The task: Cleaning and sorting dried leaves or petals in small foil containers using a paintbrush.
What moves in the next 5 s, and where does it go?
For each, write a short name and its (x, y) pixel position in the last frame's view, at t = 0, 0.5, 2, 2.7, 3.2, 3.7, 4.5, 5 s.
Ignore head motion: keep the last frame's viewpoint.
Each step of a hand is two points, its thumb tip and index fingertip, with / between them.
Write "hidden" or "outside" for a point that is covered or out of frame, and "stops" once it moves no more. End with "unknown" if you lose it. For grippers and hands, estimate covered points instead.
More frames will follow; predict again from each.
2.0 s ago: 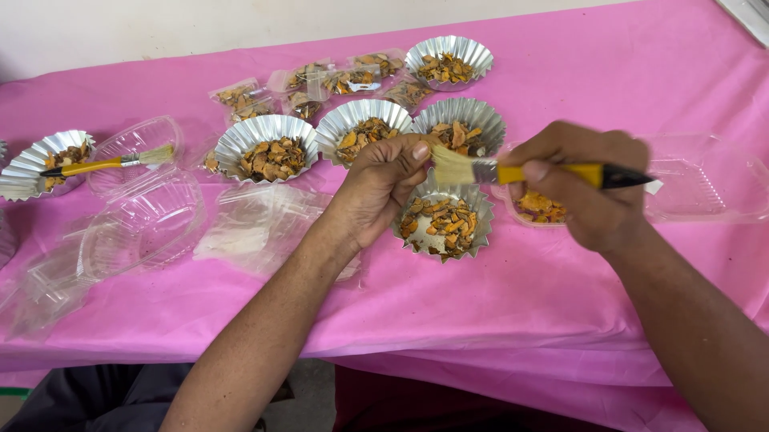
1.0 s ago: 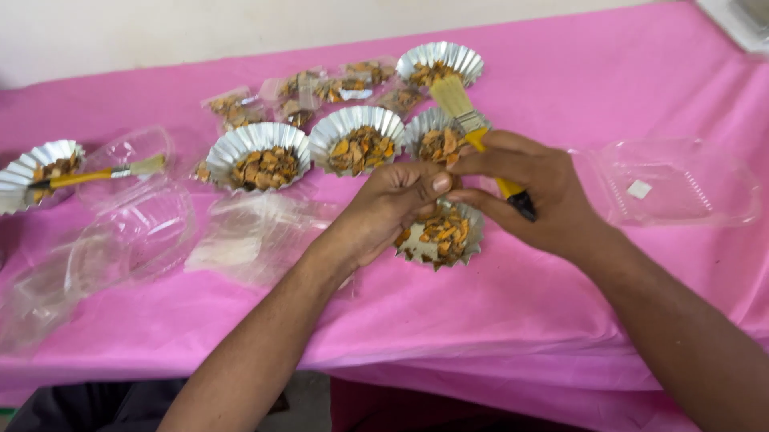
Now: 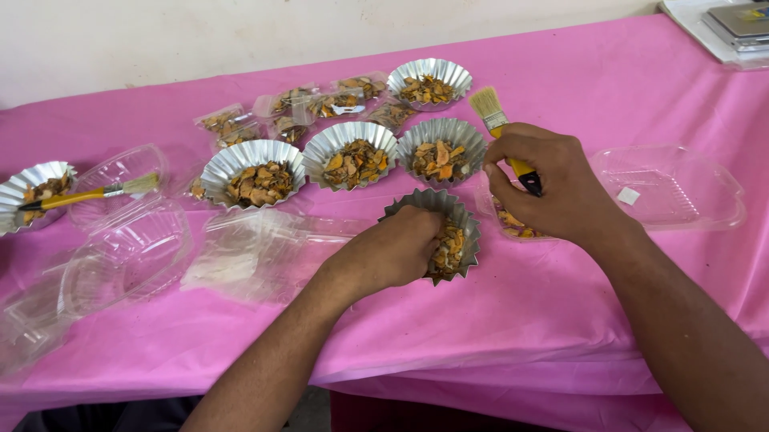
yellow-handled paintbrush: (507, 144) (472, 168) (502, 194) (495, 175) (463, 170) (462, 174) (526, 165) (511, 194)
dried orange petal piece: hidden (435, 200) (412, 173) (421, 182) (438, 186) (437, 193) (414, 168) (416, 171)
left hand: (437, 248)/(439, 258) (424, 200)/(435, 203) (417, 176)/(430, 186) (420, 171)/(413, 196) (429, 183)/(447, 192) (439, 190)/(451, 211) (410, 169)/(427, 168) (413, 170)/(399, 198)
right hand: (490, 167)/(486, 174) (446, 205)/(440, 191) (513, 176)/(474, 191) (495, 171)/(471, 165) (440, 198)/(433, 173) (435, 203)/(435, 188) (540, 150)/(506, 147) (514, 174)/(482, 185)

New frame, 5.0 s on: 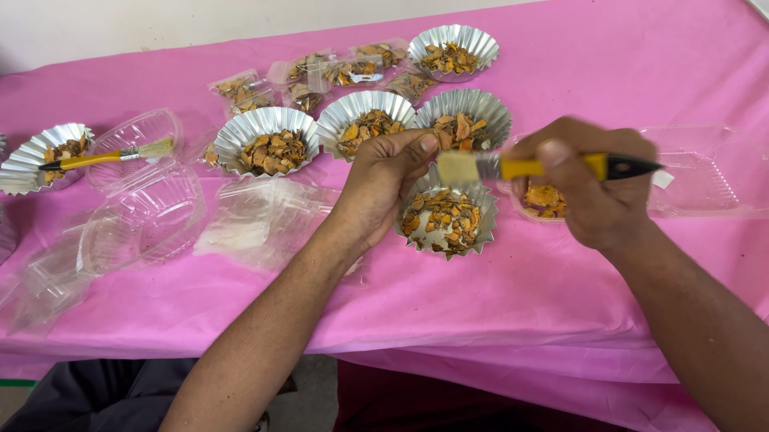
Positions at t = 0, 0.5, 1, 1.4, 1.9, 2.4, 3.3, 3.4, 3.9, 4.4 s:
yellow-handled paintbrush: (543, 167) (512, 129) (491, 143) (494, 144) (563, 150) (541, 170) (547, 136) (548, 136) (526, 130) (506, 147)
dried orange petal piece: (439, 140) (451, 152) (455, 159) (455, 155) (438, 135) (441, 142) hidden hidden hidden hidden
left hand: (436, 139)/(419, 168) (451, 152)/(439, 172) (445, 157)/(467, 159) (445, 156)/(452, 168) (434, 138)/(426, 158) (436, 142)/(432, 158) (437, 181)/(437, 181) (429, 196)/(417, 208) (440, 198)/(437, 213) (461, 169)/(476, 172)
right hand: (549, 144)/(510, 157) (503, 146)/(480, 131) (461, 173)/(454, 143) (477, 161)/(460, 136) (553, 143)/(528, 127) (526, 166)/(503, 168) (530, 155)/(525, 147) (519, 160)/(525, 143) (511, 146)/(499, 137) (470, 181)/(481, 162)

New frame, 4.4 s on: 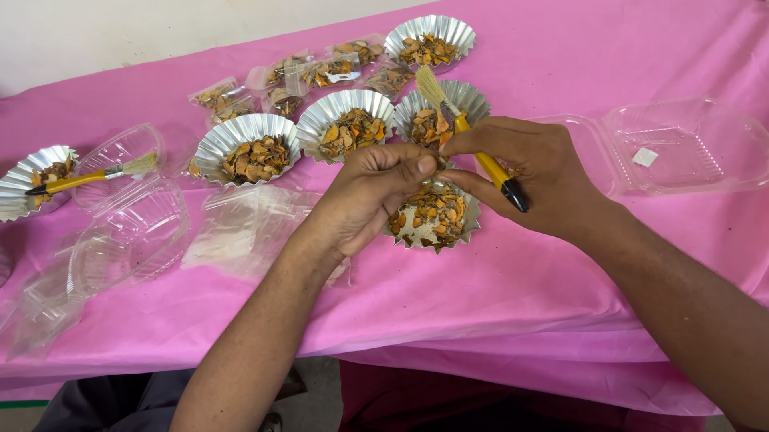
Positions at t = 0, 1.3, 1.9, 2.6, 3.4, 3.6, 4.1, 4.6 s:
yellow-handled paintbrush: (472, 139) (541, 118) (546, 132) (523, 162) (476, 144) (485, 146) (494, 138) (542, 139)
dried orange petal piece: (439, 164) (412, 136) (417, 138) (415, 141) (428, 145) (431, 145) (440, 148) (414, 140)
left hand: (431, 165)/(447, 167) (410, 144)/(389, 172) (411, 145)/(435, 139) (414, 146)/(408, 174) (444, 175)/(446, 161) (440, 177)/(443, 151) (431, 158)/(437, 168) (407, 141)/(407, 161)
right hand: (440, 177)/(449, 156) (530, 109)/(532, 79) (532, 132)/(520, 102) (509, 173)/(489, 163) (444, 161)/(443, 151) (447, 156)/(448, 159) (447, 143)/(451, 161) (527, 133)/(512, 117)

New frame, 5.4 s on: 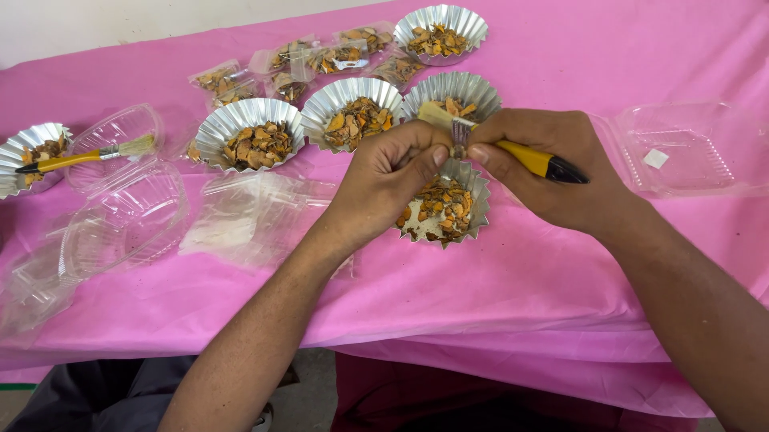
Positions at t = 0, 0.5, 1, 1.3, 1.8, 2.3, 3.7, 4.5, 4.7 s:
yellow-handled paintbrush: (502, 144) (590, 101) (577, 113) (581, 120) (573, 127) (543, 162) (538, 168) (564, 110) (535, 145)
dried orange petal piece: hidden hidden hidden hidden hidden (455, 164) (463, 171) (422, 118) (418, 115)
left hand: (445, 149)/(446, 169) (427, 177)/(422, 196) (397, 211)/(407, 210) (404, 203)/(434, 197) (407, 208)/(415, 212) (450, 176)/(460, 172) (455, 169)/(470, 179) (419, 123)/(406, 149) (413, 121)/(424, 132)
right hand: (475, 150)/(471, 161) (543, 94)/(578, 129) (539, 92)/(535, 121) (536, 94)/(531, 125) (525, 101)/(531, 132) (470, 180)/(467, 143) (484, 160)/(466, 156) (643, 79)/(542, 88) (568, 103)/(503, 134)

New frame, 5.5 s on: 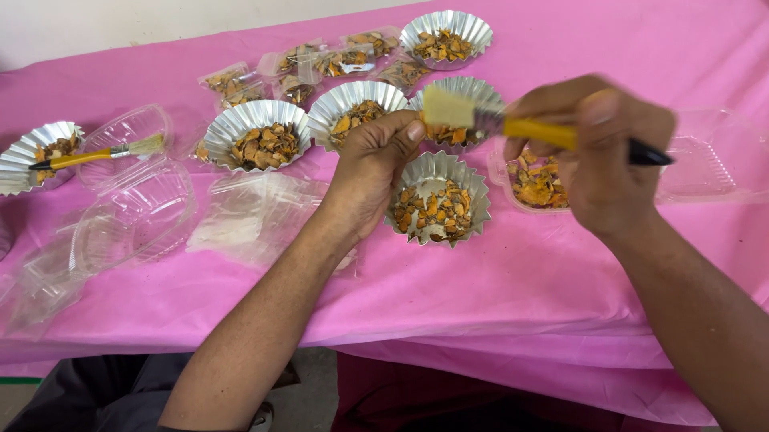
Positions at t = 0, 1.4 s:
yellow-handled paintbrush: (543, 132) (487, 133)
dried orange petal piece: (424, 122) (453, 152)
left hand: (423, 125)/(444, 125) (438, 153)/(462, 156)
right hand: (587, 106)/(536, 124) (444, 184)/(450, 130)

